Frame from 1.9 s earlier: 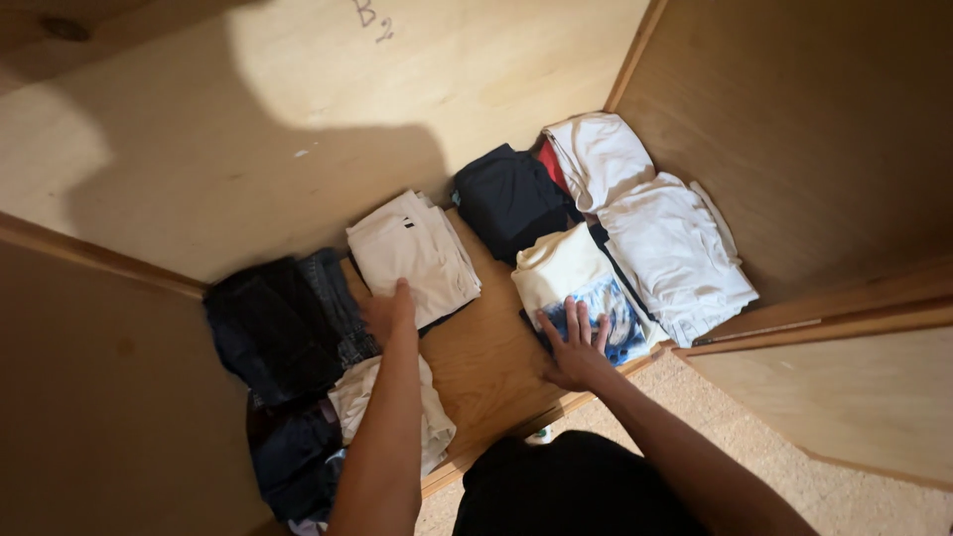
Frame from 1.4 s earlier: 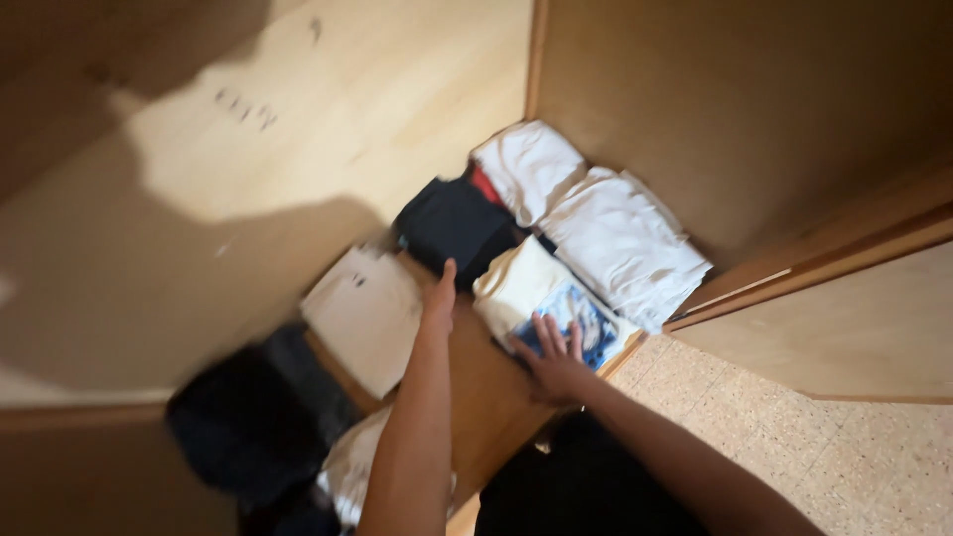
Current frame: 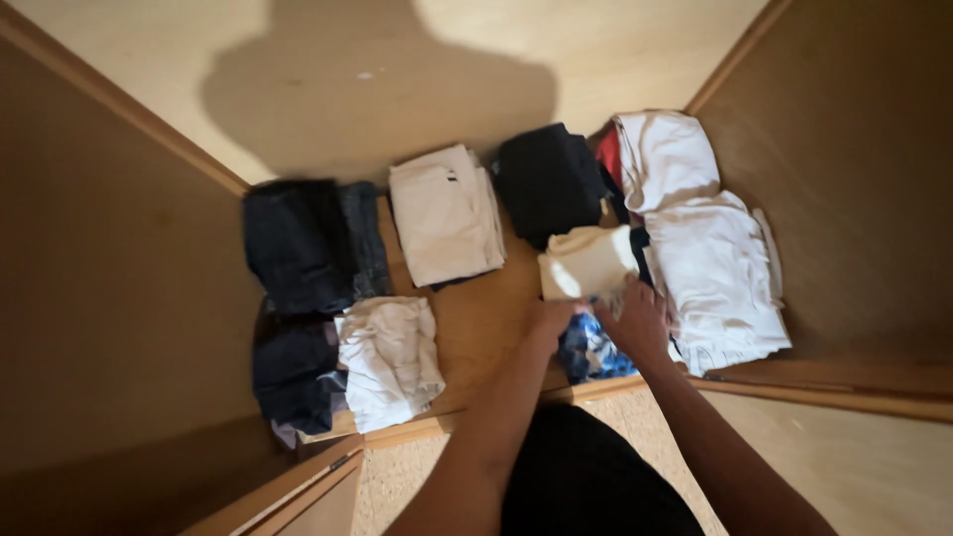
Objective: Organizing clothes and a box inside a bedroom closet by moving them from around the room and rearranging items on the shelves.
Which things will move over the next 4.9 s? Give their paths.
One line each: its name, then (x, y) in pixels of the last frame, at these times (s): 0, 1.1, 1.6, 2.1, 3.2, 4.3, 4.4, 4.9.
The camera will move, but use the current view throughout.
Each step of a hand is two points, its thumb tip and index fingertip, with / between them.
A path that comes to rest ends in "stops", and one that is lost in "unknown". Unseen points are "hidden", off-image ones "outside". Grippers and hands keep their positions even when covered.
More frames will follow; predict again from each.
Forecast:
cream and blue printed shirt stack: (596, 298) (496, 323) (520, 307) (502, 315) (532, 305) stops
folded black garment: (549, 182) (549, 182) (549, 182) (549, 182) (576, 140) (474, 157) (473, 155) (510, 159)
left hand: (585, 302)/(569, 300) (485, 318)/(441, 293) (543, 331)/(521, 287) (556, 293)/(529, 266) (566, 186)/(567, 188) (438, 182)/(414, 174) (439, 184)/(416, 177) (610, 232)/(592, 241)
right hand: (596, 304)/(635, 272) (509, 335)/(540, 312) (561, 280)/(584, 270) (616, 206)/(613, 214) (605, 148)/(587, 162) (521, 183)/(523, 157) (521, 184)/(521, 162) (742, 177)/(747, 164)

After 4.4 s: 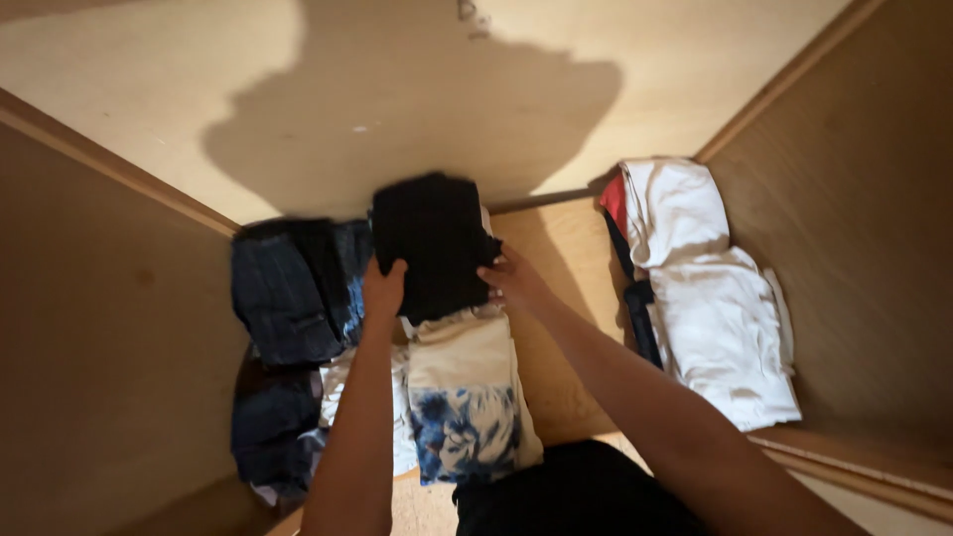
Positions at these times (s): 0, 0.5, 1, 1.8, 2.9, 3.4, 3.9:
folded black garment: (433, 247) (472, 255) stops
stack of folded white shirts: (722, 337) (722, 337) (700, 384) (662, 396) (616, 405) (633, 401) (646, 353)
white, red and black clothes stack: (670, 211) (670, 211) (670, 211) (670, 211) (670, 211) (670, 211) (670, 245)
left hand: (404, 263)/(383, 252) (568, 328)/(552, 333) (692, 389)/(675, 385) (632, 396)/(618, 405) (629, 422)/(601, 365) (619, 402)/(595, 351) (614, 395)/(593, 344)
right hand: (483, 273)/(487, 249) (695, 292)/(700, 280) (726, 370)/(759, 366) (669, 380)/(682, 382) (615, 397)/(616, 380) (661, 344)/(660, 344) (672, 252)/(716, 252)

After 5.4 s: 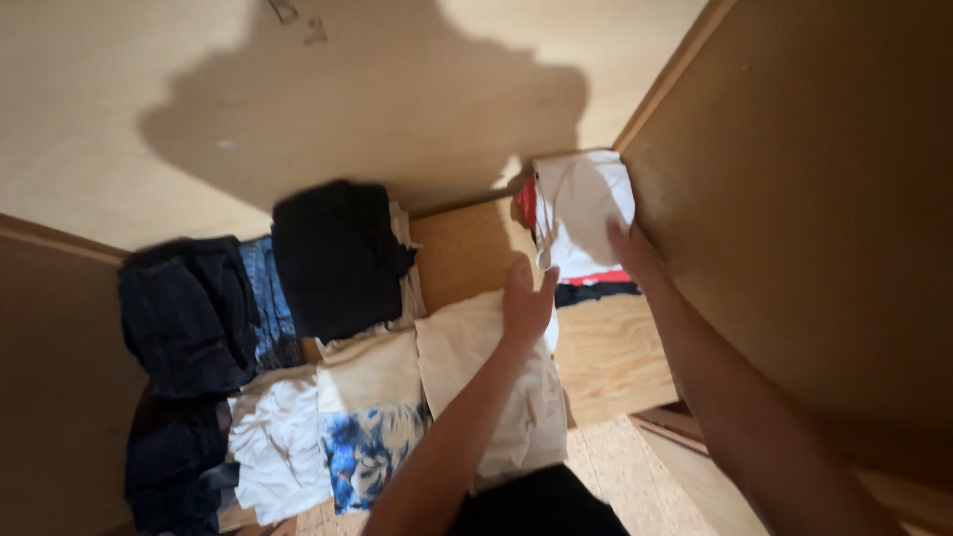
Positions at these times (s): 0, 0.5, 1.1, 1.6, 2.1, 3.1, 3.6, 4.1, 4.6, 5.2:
stack of folded white shirts: (488, 380) (488, 380) (488, 380) (488, 380) (488, 380) (488, 380) (463, 448) (469, 427) (470, 326) (465, 241)
white, red and black clothes stack: (581, 219) (573, 224) (567, 324) (563, 339) (560, 355) (564, 345) (588, 369) (590, 363) (588, 292) (576, 217)
left hand: (555, 273)/(534, 262) (550, 258)/(541, 242) (553, 358)/(531, 334) (554, 362)/(534, 333) (479, 331)/(441, 280) (484, 386)/(467, 332) (506, 513)/(510, 440) (489, 465)/(518, 427) (469, 367)/(516, 338) (476, 305)/(501, 245)
right hand: (606, 220)/(617, 210) (608, 253)/(615, 236) (598, 330)/(622, 319) (618, 356)/(637, 343) (592, 405)/(586, 399) (615, 401)/(602, 402) (588, 411)/(669, 395) (556, 405)/(605, 360) (563, 350)/(605, 302) (550, 271)/(582, 220)

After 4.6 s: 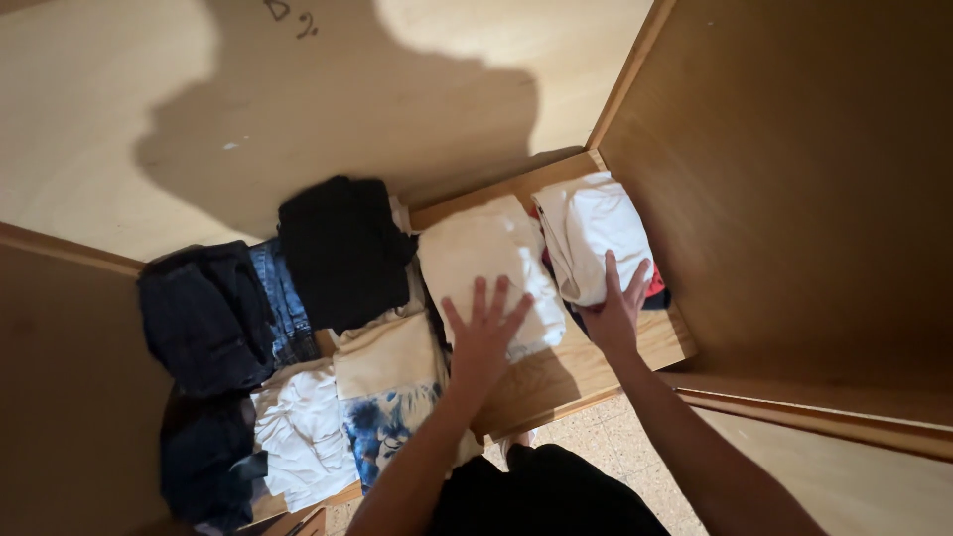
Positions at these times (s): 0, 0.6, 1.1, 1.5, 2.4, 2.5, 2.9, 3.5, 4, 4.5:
cream and blue printed shirt stack: (390, 395) (390, 395) (390, 395) (390, 395) (390, 395) (390, 395) (439, 384) (427, 402) stops
stack of folded white shirts: (488, 277) (473, 202) (474, 191) (469, 195) (466, 233) stops
white, red and black clothes stack: (596, 238) (576, 171) (577, 153) (574, 162) (556, 189) stops
left hand: (486, 328)/(529, 293) (486, 269)/(506, 207) (484, 232)/(506, 191) (492, 259)/(522, 227) (458, 339)/(430, 310) (481, 399)/(434, 356) (506, 452)/(466, 403) (474, 483)/(449, 420) (457, 482)/(444, 414) (465, 478)/(456, 420)
right hand: (573, 305)/(610, 253) (553, 233)/(580, 180) (550, 228)/(585, 165) (573, 253)/(595, 211) (515, 316)/(524, 294) (496, 358)/(500, 328) (481, 427)/(474, 360) (459, 442)/(471, 395) (458, 427)/(477, 397) (468, 420)/(488, 423)

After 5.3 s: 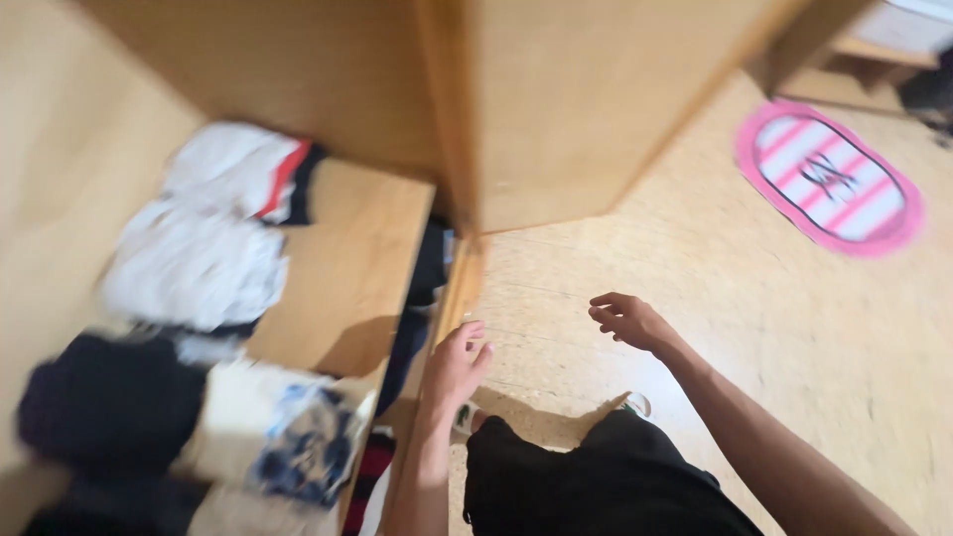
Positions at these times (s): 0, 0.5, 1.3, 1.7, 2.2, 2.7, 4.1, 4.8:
left hand: (491, 346)/(480, 324) (715, 372)/(702, 342) outside outside outside outside outside outside
right hand: (592, 311)/(593, 304) (858, 449)/(849, 443) outside outside outside outside outside outside

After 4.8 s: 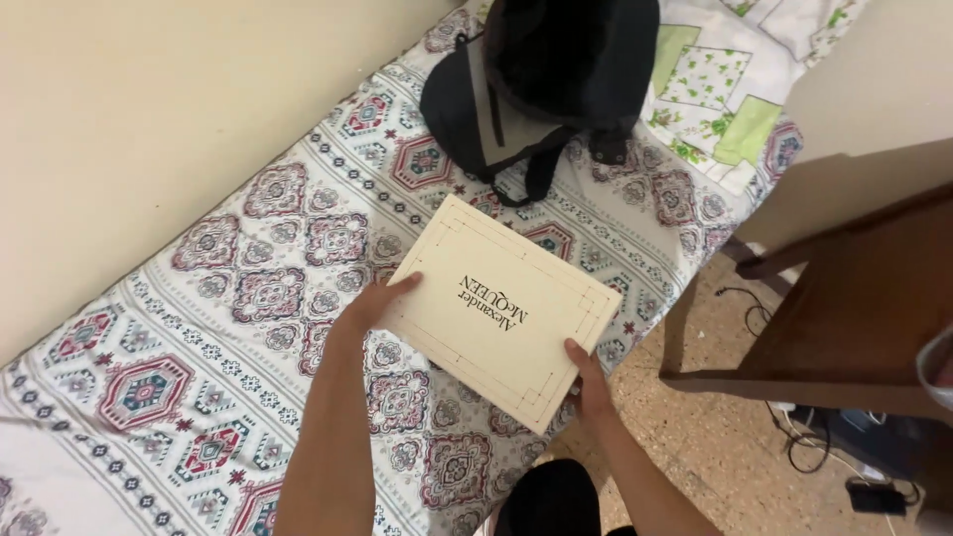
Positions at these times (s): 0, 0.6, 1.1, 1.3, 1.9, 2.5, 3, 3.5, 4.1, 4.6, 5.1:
white Alexander McQueen box: (497, 311) (505, 378) (447, 359) (438, 418) outside outside outside outside outside outside outside
left hand: (419, 282)/(413, 286) (391, 424)/(411, 416) outside/(371, 534) outside outside outside outside unknown
right hand: (572, 341)/(576, 336) (594, 387)/(581, 365) (547, 376)/(514, 371) (527, 447)/(490, 436) outside outside outside unknown

